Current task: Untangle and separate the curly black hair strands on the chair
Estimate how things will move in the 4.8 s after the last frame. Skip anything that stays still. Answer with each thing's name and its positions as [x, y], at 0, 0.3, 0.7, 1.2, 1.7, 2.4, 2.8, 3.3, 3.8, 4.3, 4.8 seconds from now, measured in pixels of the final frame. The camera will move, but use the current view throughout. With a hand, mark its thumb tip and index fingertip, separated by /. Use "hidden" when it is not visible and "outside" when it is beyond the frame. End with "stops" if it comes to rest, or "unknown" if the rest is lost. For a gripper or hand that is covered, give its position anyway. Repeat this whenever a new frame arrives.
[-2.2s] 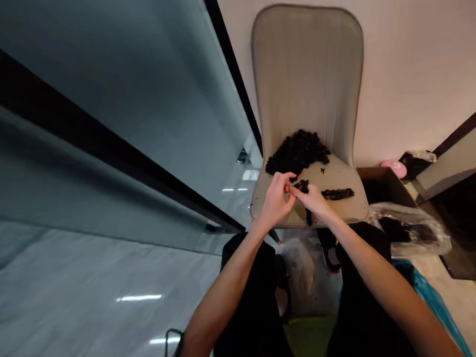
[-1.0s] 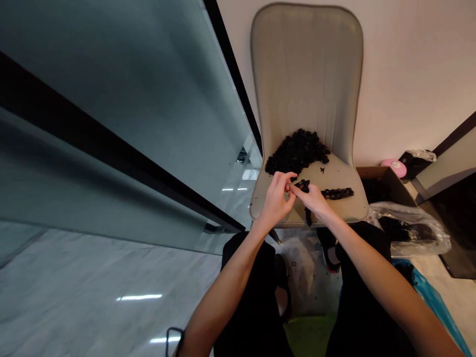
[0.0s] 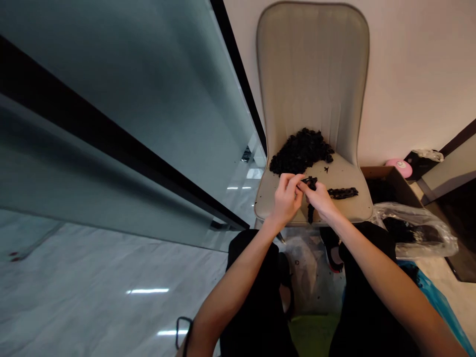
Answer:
curly black hair strand bunch: [310, 184] [313, 181] [311, 181] [310, 180] [307, 182] [311, 187] [320, 184] [318, 184] [314, 186] [312, 182] [307, 186]
left hand: [294, 188]/[302, 177] [296, 186]/[298, 184] [297, 185]/[298, 183] [295, 185]/[295, 187] [294, 189]/[293, 192] [284, 185]/[284, 185] [303, 194]/[304, 197] [303, 192]/[301, 191] [299, 193]/[300, 188] [296, 189]/[296, 182] [293, 190]/[297, 180]
right hand: [296, 181]/[300, 189] [300, 181]/[302, 183] [299, 179]/[303, 189] [297, 179]/[299, 185] [294, 186]/[302, 192] [298, 192]/[309, 198] [307, 182]/[313, 197] [305, 184]/[310, 196] [298, 187]/[307, 199] [300, 180]/[304, 189] [294, 185]/[303, 193]

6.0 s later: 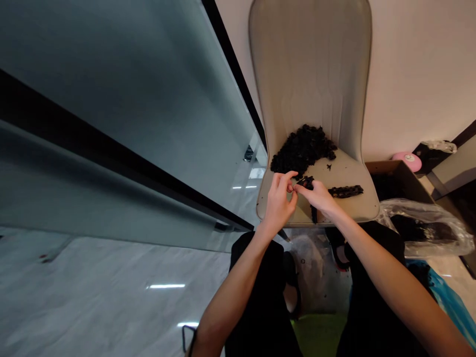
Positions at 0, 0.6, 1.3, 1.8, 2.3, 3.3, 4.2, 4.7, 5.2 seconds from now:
curly black hair strand bunch: [306, 184] [296, 185] [309, 181] [314, 183] [313, 178] [324, 177] [318, 177] [315, 175] [315, 175]
left hand: [291, 190]/[298, 174] [281, 187]/[288, 174] [294, 188]/[303, 175] [300, 189]/[309, 177] [302, 185]/[303, 177] [291, 156]/[289, 160] [292, 162]/[291, 163] [300, 169]/[299, 167] [301, 175]/[302, 166]
right hand: [293, 185]/[297, 190] [280, 179]/[284, 186] [295, 181]/[300, 187] [300, 184]/[304, 189] [301, 179]/[308, 187] [320, 162]/[318, 165] [313, 161]/[309, 165] [303, 162]/[303, 171] [303, 169]/[304, 170]

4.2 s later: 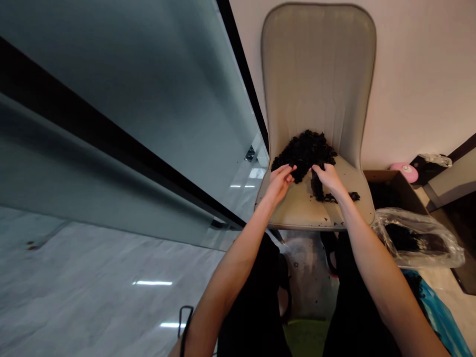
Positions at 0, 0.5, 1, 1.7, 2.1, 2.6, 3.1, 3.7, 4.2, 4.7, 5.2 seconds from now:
left hand: [293, 166]/[291, 167] [300, 173]/[300, 172] [301, 179]/[302, 171] [306, 182]/[311, 173] [306, 182]/[310, 173] [305, 182]/[310, 172] [301, 181]/[307, 170] stops
right hand: [314, 166]/[309, 170] [304, 167]/[303, 175] [303, 173]/[304, 175] [306, 178]/[307, 179] [305, 180]/[306, 181] stops

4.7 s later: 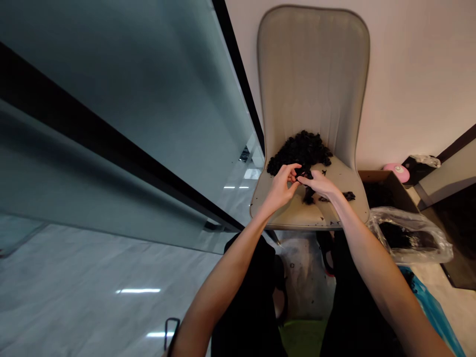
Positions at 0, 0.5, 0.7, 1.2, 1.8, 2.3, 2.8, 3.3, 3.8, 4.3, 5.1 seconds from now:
left hand: [298, 182]/[301, 168] [298, 181]/[302, 168] [299, 182]/[303, 167] [297, 179]/[301, 164] [299, 181]/[302, 166] [296, 176]/[295, 173] [295, 176]/[295, 177] [296, 184]/[296, 187] [295, 186]/[295, 189] [287, 179]/[289, 179] [299, 182]/[300, 186]
right hand: [297, 178]/[300, 179] [298, 179]/[300, 179] [298, 179]/[300, 179] [296, 176]/[300, 178] [296, 179]/[300, 180] [299, 173]/[297, 169] [298, 176]/[297, 171] [298, 182]/[299, 179] [299, 185]/[300, 183] [300, 185]/[300, 182] [301, 174]/[303, 186]

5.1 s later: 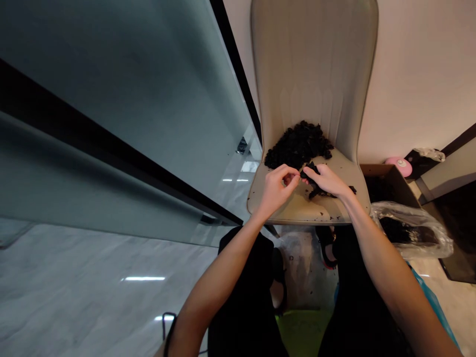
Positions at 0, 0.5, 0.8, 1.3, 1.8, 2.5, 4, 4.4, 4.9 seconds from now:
curly black hair strand bunch: [311, 176] [310, 174] [307, 174] [306, 178] [305, 178] [314, 180] [318, 182] stops
left hand: [298, 176]/[299, 180] [299, 179]/[299, 179] [299, 178]/[298, 176] [297, 180]/[299, 173] [296, 181]/[299, 174] [302, 182]/[303, 177] [307, 185]/[311, 184] stops
right hand: [300, 168]/[303, 180] [299, 165]/[304, 179] [297, 167]/[302, 179] [294, 169]/[304, 181] [295, 170]/[303, 182] [304, 177]/[304, 188] [309, 189]/[314, 192] stops

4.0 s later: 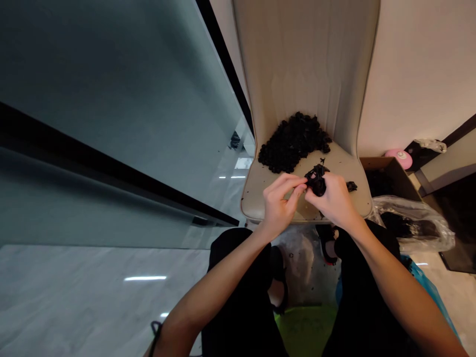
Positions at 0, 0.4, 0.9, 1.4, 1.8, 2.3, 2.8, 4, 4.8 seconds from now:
curly black hair strand bunch: [317, 180] [316, 179] [317, 180] [317, 180] [317, 180] [317, 181] [315, 180] [318, 181] [325, 174]
left hand: [304, 185]/[310, 183] [305, 180]/[309, 182] [306, 182]/[309, 184] [308, 183]/[310, 186] [307, 183]/[310, 185] [307, 183]/[311, 185] [305, 181]/[309, 184] [297, 181]/[302, 177] [300, 177]/[304, 175]
right hand: [307, 188]/[312, 192] [305, 187]/[311, 189] [307, 189]/[312, 189] [307, 190]/[313, 191] [308, 189]/[313, 190] [307, 189]/[313, 191] [306, 186]/[312, 191] [302, 183]/[305, 185] [314, 173]/[315, 176]

